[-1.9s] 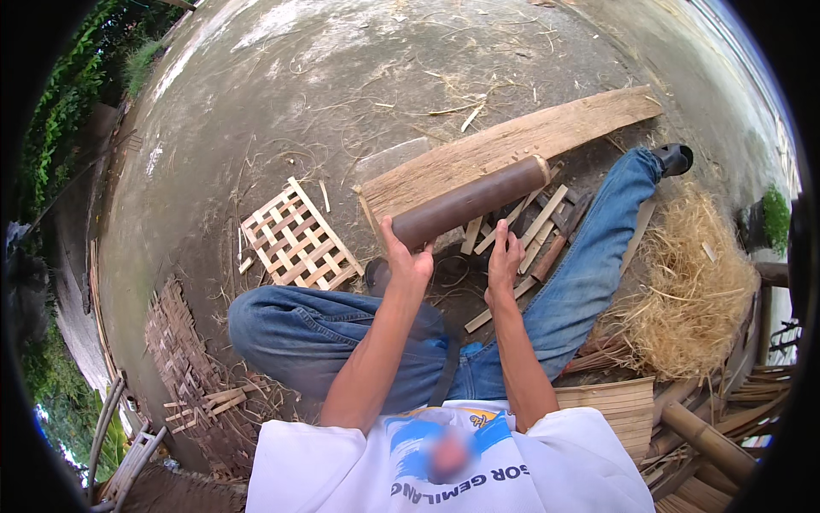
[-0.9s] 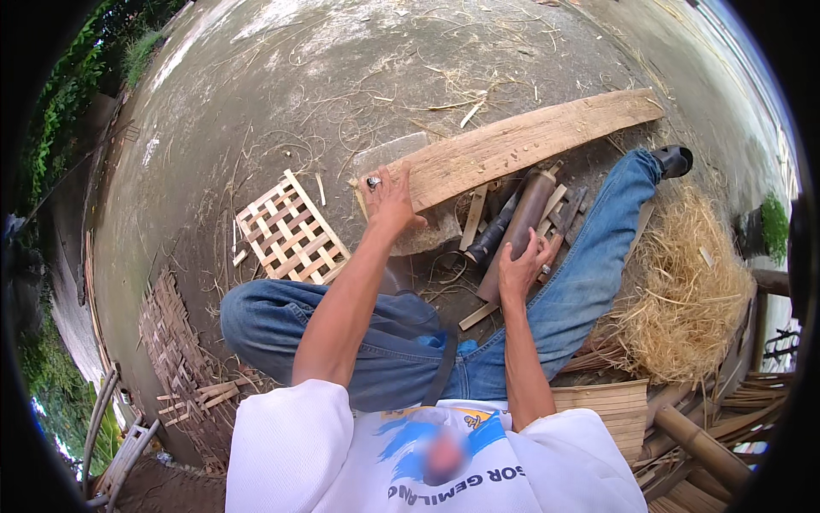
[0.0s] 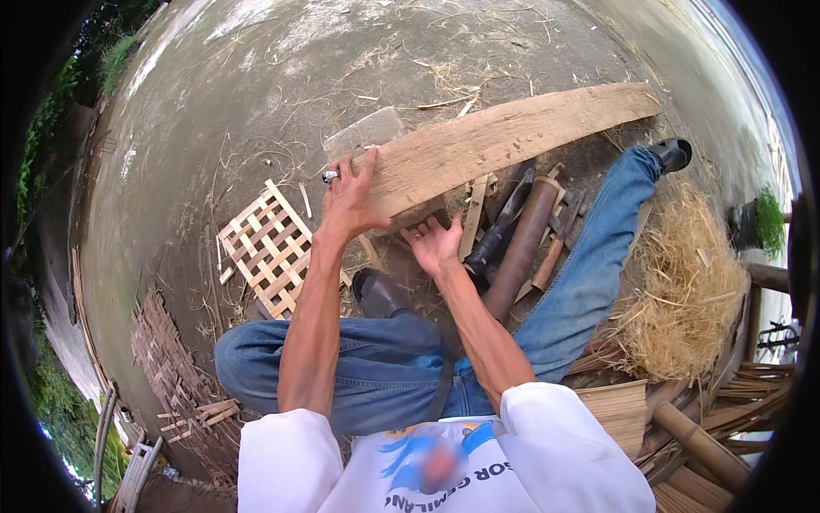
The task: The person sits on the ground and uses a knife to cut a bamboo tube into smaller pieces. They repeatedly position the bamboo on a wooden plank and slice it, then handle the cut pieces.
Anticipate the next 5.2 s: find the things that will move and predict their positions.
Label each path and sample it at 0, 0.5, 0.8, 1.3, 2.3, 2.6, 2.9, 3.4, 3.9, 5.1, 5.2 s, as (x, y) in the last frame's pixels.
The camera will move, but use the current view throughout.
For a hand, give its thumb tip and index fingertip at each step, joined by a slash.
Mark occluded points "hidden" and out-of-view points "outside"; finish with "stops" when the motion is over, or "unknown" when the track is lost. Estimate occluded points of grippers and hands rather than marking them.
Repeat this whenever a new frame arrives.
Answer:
dark brown bamboo tube: (523, 248) (523, 248) (523, 248) (523, 248) (523, 248) (523, 248) (523, 248) (523, 248) (523, 248) (562, 252) (561, 249)
long wooden plank: (500, 136) (509, 140) (509, 140) (517, 152) (526, 148) (525, 155) (525, 169) (524, 159) (518, 148) (521, 143) (521, 139)
large black-handled knife: (497, 235) (497, 235) (497, 235) (497, 235) (497, 235) (497, 235) (497, 235) (497, 235) (497, 235) (562, 254) (573, 255)
metal-headed hammer: hidden hidden hidden hidden hidden (549, 194) (534, 202) (523, 182) stops
long thin bamboo strip: hidden hidden hidden hidden hidden hidden hidden hidden hidden (542, 252) (540, 271)
left hand: (383, 229)/(372, 149) (386, 238)/(375, 158) (387, 237)/(375, 158) (395, 248)/(381, 176) (392, 250)/(380, 176) (400, 255)/(386, 183) (411, 272)/(396, 205) (401, 261)/(391, 194) (393, 246)/(385, 180) (389, 241)/(380, 170) (386, 235)/(378, 162)
right hand: (458, 209)/(419, 211) (453, 207)/(454, 187) (467, 211)/(471, 188) (484, 218)/(492, 211) (490, 216)/(493, 206) (526, 205)/(546, 188) (504, 206)/(521, 192) (450, 201)/(480, 190) (459, 187)/(472, 176) (477, 279)/(495, 273) (481, 240)/(493, 237)

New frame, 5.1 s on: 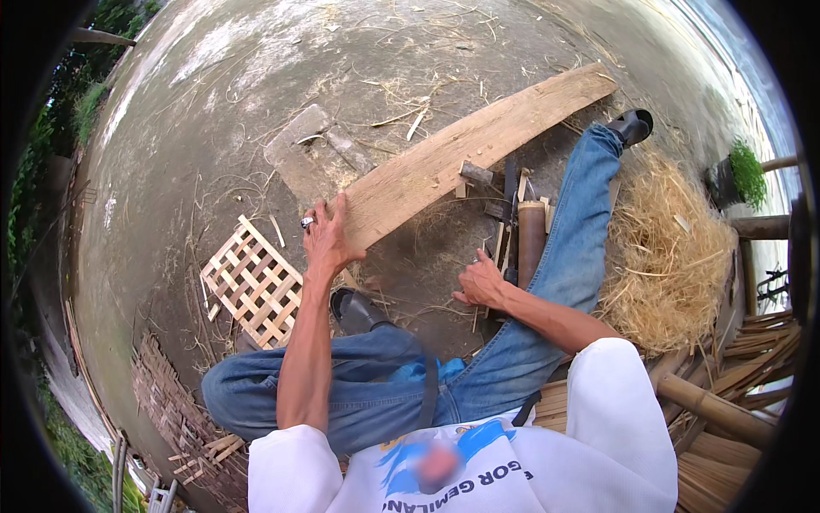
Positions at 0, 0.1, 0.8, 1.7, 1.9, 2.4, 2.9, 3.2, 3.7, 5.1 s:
long wooden plank: (468, 144) (466, 139) (470, 138) (484, 152) (484, 149) (478, 163) (478, 163) (478, 163) (478, 163) (472, 160)
large black-handled knife: (511, 244) (516, 242) (516, 242) (516, 242) (516, 242) (516, 242) (537, 289) (594, 280) (607, 274) (511, 228)
dark hand saw: hidden hidden hidden hidden hidden hidden hidden (505, 276) (515, 273) (468, 263)
long thin bamboo strip: (498, 246) (498, 265) (498, 265) (498, 265) (498, 265) (498, 265) (511, 238) (506, 234) (506, 231) (494, 215)
left hand: (358, 259)/(340, 192) (355, 254)/(337, 184) (354, 260)/(337, 192) (375, 277)/(356, 215) (375, 257)/(361, 203) (422, 266)/(413, 260) (482, 293)/(475, 295) (493, 302)/(482, 302) (510, 300)/(494, 306) (394, 257)/(376, 196)
right hand: (451, 284)/(470, 276) (450, 246)/(462, 241) (472, 200)/(484, 189) (448, 270)/(456, 256) (453, 260)/(459, 251) (491, 285)/(505, 281) (496, 288)/(513, 291) (552, 252)/(540, 264) (562, 255)/(548, 262) (518, 254)/(514, 275)

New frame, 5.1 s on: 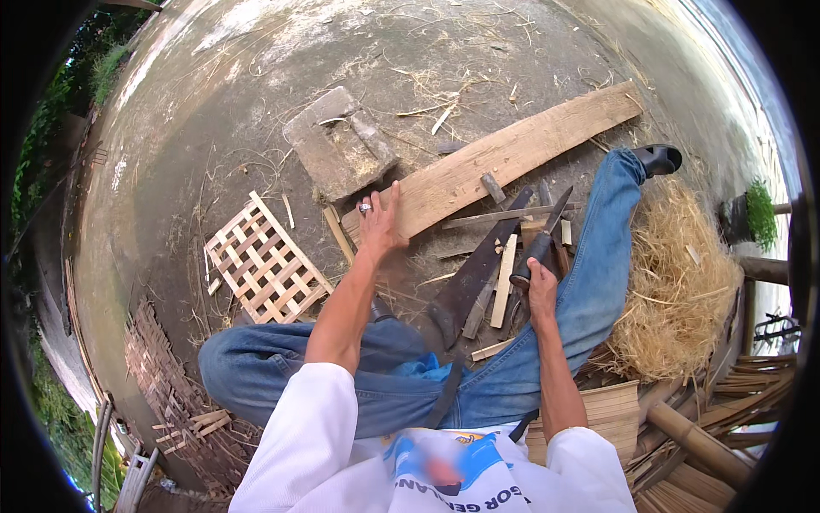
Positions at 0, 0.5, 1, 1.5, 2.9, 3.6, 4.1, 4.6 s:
dark brown bamboo tube: (538, 244) (538, 244) (538, 244) (538, 244) (530, 260) (538, 243) (536, 244) (421, 212)
large black-handled knife: (543, 237) (548, 231) (553, 235) (582, 228) (596, 201) (613, 207) (606, 207) (546, 206)
long thin bamboo strip: (506, 215) (506, 215) (506, 215) (506, 215) (503, 225) (530, 214) stops
left hand: (406, 247)/(395, 183) (399, 258)/(389, 198) (467, 246)/(468, 225) (439, 223)/(433, 233) (537, 306)/(513, 312) (536, 291)/(496, 294) (523, 274)/(512, 283) (363, 188)/(372, 180)
right hand: (531, 260)/(524, 280) (529, 254)/(523, 270) (536, 255)/(524, 265) (566, 244)/(553, 249) (580, 227)/(570, 229) (589, 233)/(581, 236) (581, 230)/(574, 231) (521, 235)/(521, 233)

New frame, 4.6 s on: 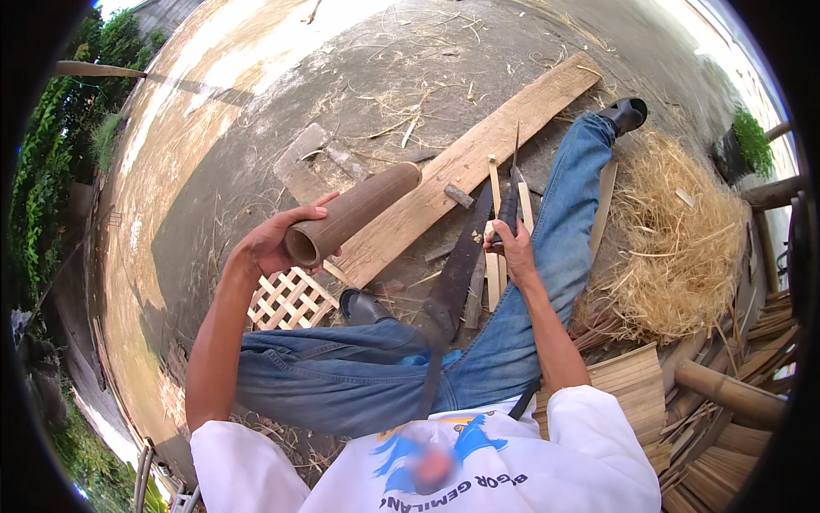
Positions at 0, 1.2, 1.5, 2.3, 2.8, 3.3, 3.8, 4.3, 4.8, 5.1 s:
dark brown bamboo tube: (356, 212) (350, 185) (357, 189) (372, 177) (374, 180) (375, 181) (378, 179) (370, 182) stops
large black-handled knife: (511, 190) (456, 210) (455, 216) (452, 206) (389, 165) (428, 126) (386, 164) (390, 170) (385, 181) (394, 180)
left hand: (323, 206)/(340, 201) (387, 183)/(364, 146) (393, 199)/(368, 159) (405, 196)/(382, 160) (408, 198)/(390, 165) (407, 196)/(390, 160) (406, 193)/(390, 162) (261, 20)/(268, 21) (351, 62)/(342, 37) (342, 62)/(341, 37)
right hand: (494, 223)/(496, 222) (456, 244)/(466, 241) (452, 245)/(462, 236) (446, 235)/(455, 233) (399, 220)/(418, 203) (398, 215)/(424, 182) (396, 214)/(423, 204) (401, 218)/(429, 207) (406, 230)/(424, 215) (417, 226)/(431, 210)

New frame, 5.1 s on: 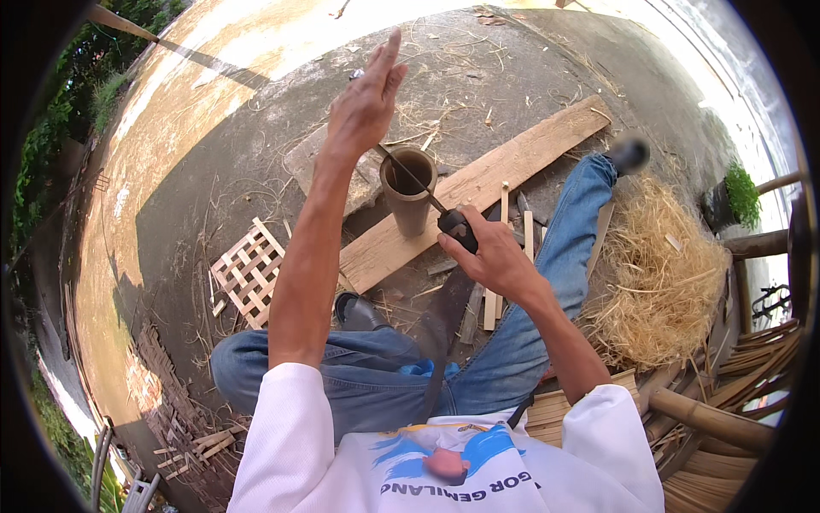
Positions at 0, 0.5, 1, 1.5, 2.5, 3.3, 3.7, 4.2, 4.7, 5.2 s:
dark brown bamboo tube: (409, 191) (422, 206) (426, 203) (359, 220) (357, 184) (364, 188) (378, 183) (384, 189) (367, 184) (367, 185)
large black-handled knife: (429, 194) (454, 172) (511, 157) (444, 247) (431, 272) (440, 280) (446, 274) (447, 274) (452, 284) (435, 276)
split bamboo half: hidden hidden (479, 183) (493, 200) stops
left hand: (403, 69)/(398, 43) (467, 147)/(465, 124) (422, 150)/(433, 139) (289, 179)/(283, 178) (305, 140)/(322, 142) (338, 124)/(358, 132) (365, 122)/(381, 133) (365, 126)/(380, 138) (303, 138)/(321, 144) (302, 140)/(320, 142)
right hand: (444, 241)/(456, 227) (463, 210)/(471, 210) (517, 182)/(530, 173) (444, 276)/(454, 281) (437, 295)/(443, 316) (446, 304)/(461, 306) (453, 301)/(470, 303) (456, 299)/(475, 302) (438, 299)/(451, 298) (439, 306)/(452, 311)

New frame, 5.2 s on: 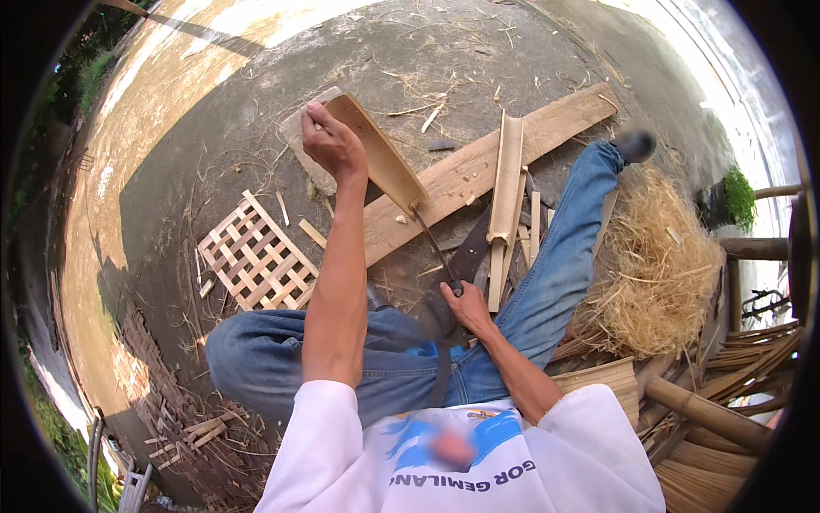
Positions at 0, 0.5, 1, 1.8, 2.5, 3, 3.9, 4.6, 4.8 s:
dark brown bamboo tube: (378, 155) (389, 158) (387, 153) (394, 167) (403, 154) (434, 129) (371, 181) (421, 141) (428, 148)
large black-handled knife: (439, 254) (438, 260) (443, 244) (446, 256) (469, 233) (460, 239) (465, 239) (458, 241) (460, 224)
left hand: (309, 102)/(326, 106) (320, 105)/(336, 107) (313, 110)/(327, 116) (357, 91)/(370, 101) (381, 104)/(360, 89) (472, 106)/(422, 77) (419, 115)/(408, 117) (411, 119)/(416, 115) (412, 120)/(416, 121)
right hand: (444, 285)/(457, 290) (441, 287)/(452, 290) (437, 283)/(441, 299) (454, 283)/(468, 286) (461, 266)/(463, 282) (453, 268)/(455, 279) (457, 269)/(462, 278) (450, 270)/(452, 280) (451, 260)/(453, 269)

